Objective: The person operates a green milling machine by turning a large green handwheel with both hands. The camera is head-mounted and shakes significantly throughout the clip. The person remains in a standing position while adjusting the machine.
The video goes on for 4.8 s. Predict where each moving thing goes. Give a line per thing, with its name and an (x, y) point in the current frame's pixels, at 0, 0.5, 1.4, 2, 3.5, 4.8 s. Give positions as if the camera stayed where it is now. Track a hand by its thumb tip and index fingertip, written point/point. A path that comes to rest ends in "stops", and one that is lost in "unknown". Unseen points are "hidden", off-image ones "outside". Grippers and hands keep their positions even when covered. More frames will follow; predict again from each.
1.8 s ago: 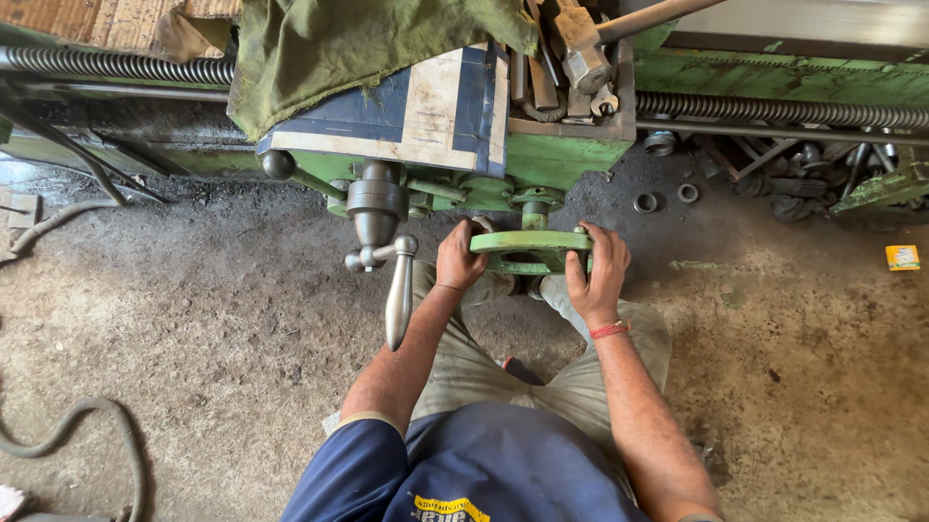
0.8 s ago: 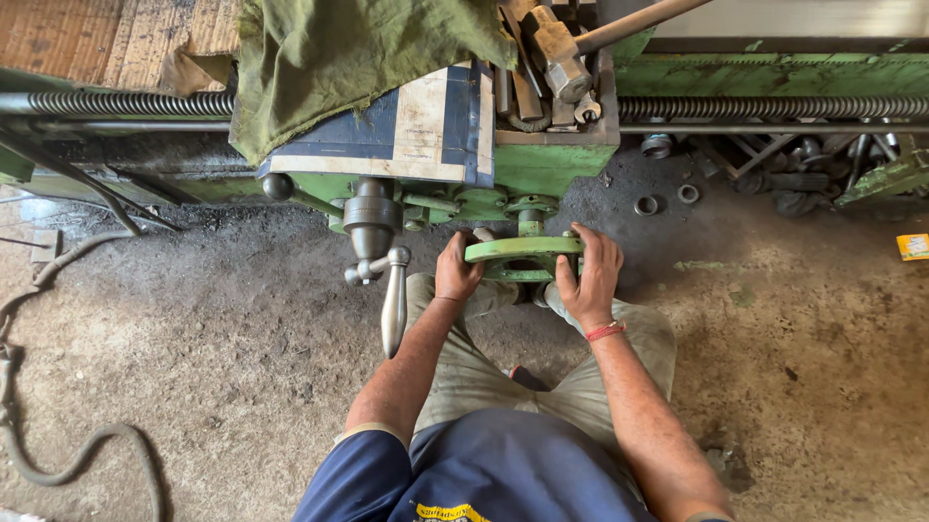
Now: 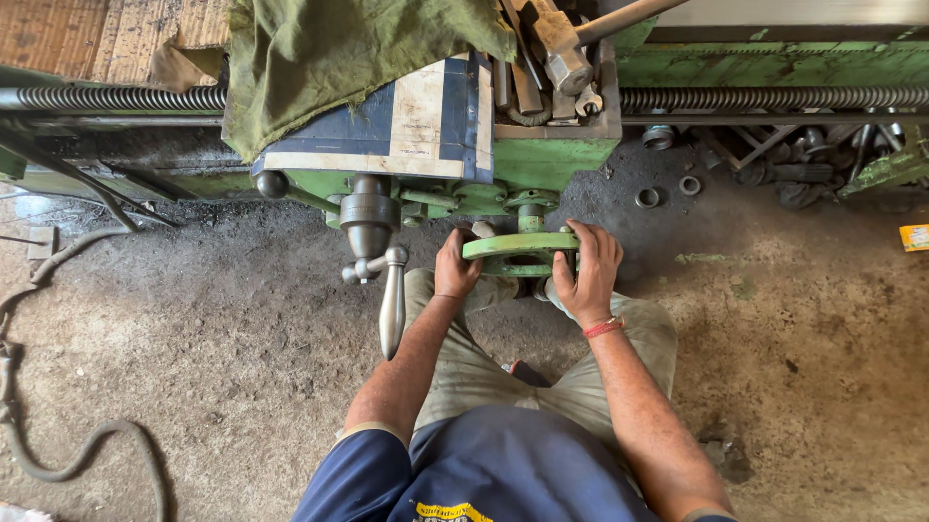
large green handwheel: (523, 251) (522, 251) (521, 252) (518, 251) (573, 251) (568, 247)
left hand: (479, 250)/(468, 234) (481, 252)/(471, 238) (481, 253)/(472, 240) (477, 260)/(466, 245) (532, 248)/(532, 222) (528, 241)/(524, 225)
right hand: (556, 254)/(571, 222) (554, 253)/(564, 225) (552, 253)/(563, 223) (549, 251)/(561, 217) (596, 251)/(604, 246) (597, 243)/(609, 241)

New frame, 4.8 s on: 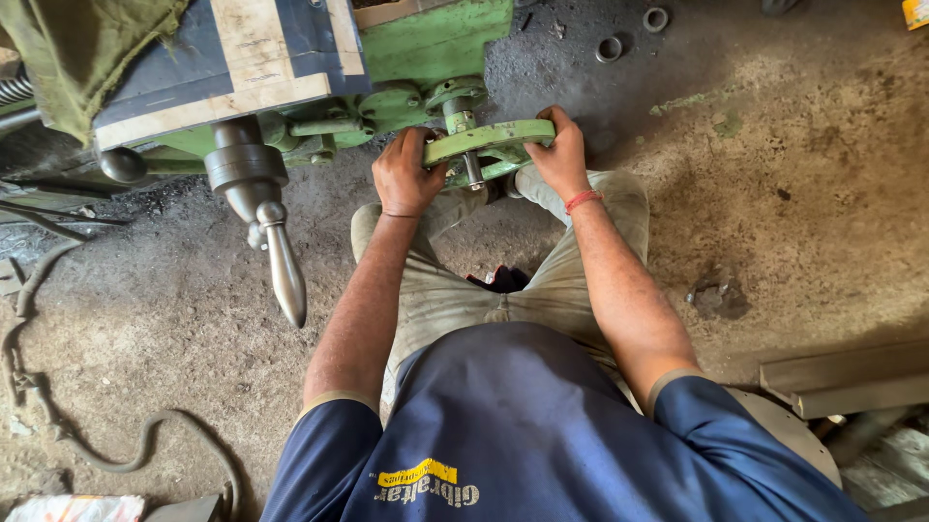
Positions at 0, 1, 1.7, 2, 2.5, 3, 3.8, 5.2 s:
left hand: (443, 154)/(429, 137) (438, 165)/(421, 139) (432, 159)/(419, 141) (431, 160)/(418, 141) (429, 161)/(416, 142) (429, 161)/(413, 141) (424, 161)/(411, 145) (419, 167)/(405, 150)

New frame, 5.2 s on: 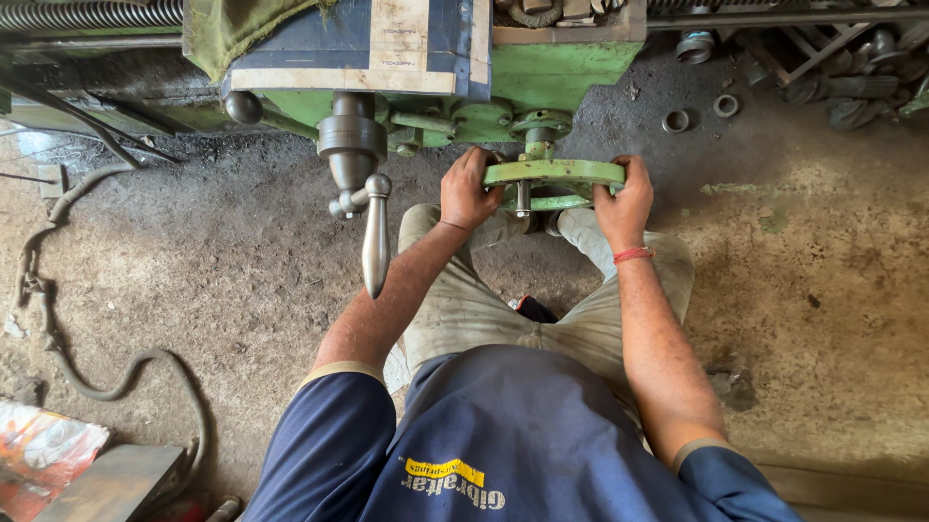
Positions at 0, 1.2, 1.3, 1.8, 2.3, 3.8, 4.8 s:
large green handwheel: (555, 180) (553, 186) (553, 188) (552, 188) (551, 188) (547, 190) (539, 192)
left hand: (497, 180)/(490, 161) (498, 176)/(489, 167) (497, 179)/(488, 168) (496, 180)/(487, 172) (495, 177)/(483, 172) (489, 186)/(479, 174) (482, 190)/(471, 177)

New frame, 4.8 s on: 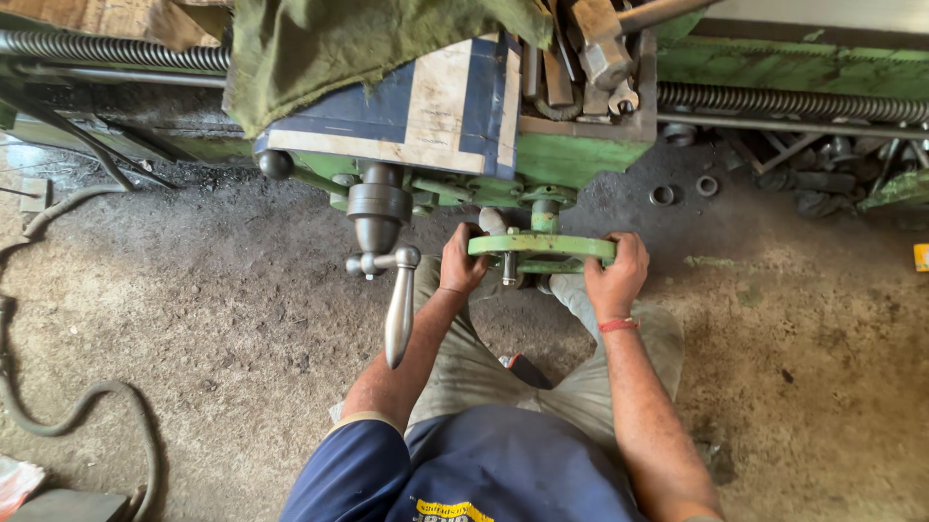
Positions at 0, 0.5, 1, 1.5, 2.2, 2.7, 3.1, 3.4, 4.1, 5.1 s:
left hand: (487, 245)/(478, 232) (487, 250)/(477, 236) (486, 251)/(477, 236) (484, 250)/(476, 235) (484, 255)/(474, 242) (495, 255)/(505, 227) (495, 249)/(500, 226) (497, 247)/(502, 219) (513, 268)/(506, 212) (491, 258)/(484, 212)
right hand: (595, 252)/(606, 242) (595, 247)/(606, 247) (595, 249)/(607, 245) (593, 250)/(603, 244) (586, 256)/(600, 245) (581, 255)/(597, 237) (578, 257)/(596, 241) (581, 248)/(598, 226) (569, 264)/(589, 249) (589, 260)/(607, 249)

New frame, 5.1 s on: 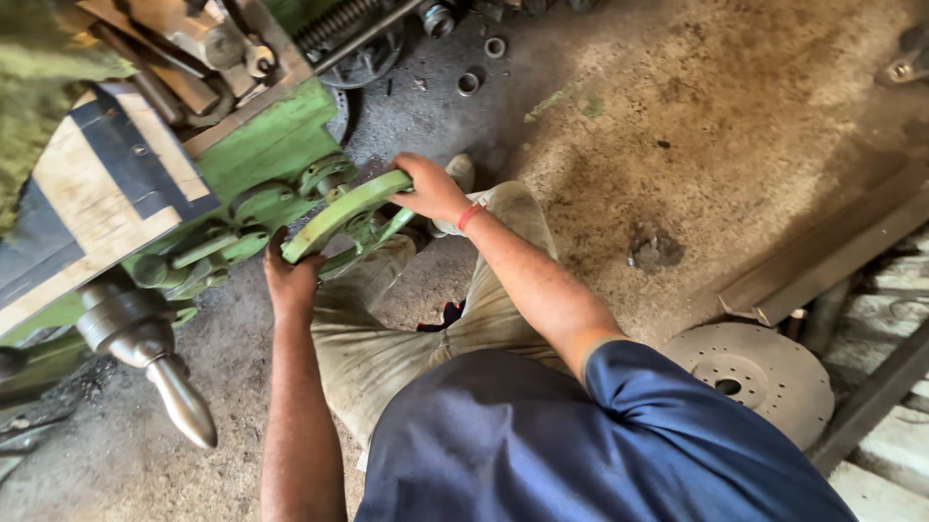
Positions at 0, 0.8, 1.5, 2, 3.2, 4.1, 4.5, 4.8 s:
left hand: (322, 258)/(284, 226) (318, 251)/(284, 222) (319, 251)/(287, 225) (320, 249)/(286, 221) (319, 251)/(294, 230) (317, 255)/(290, 234) (315, 258)/(292, 239) (310, 260)/(288, 247)

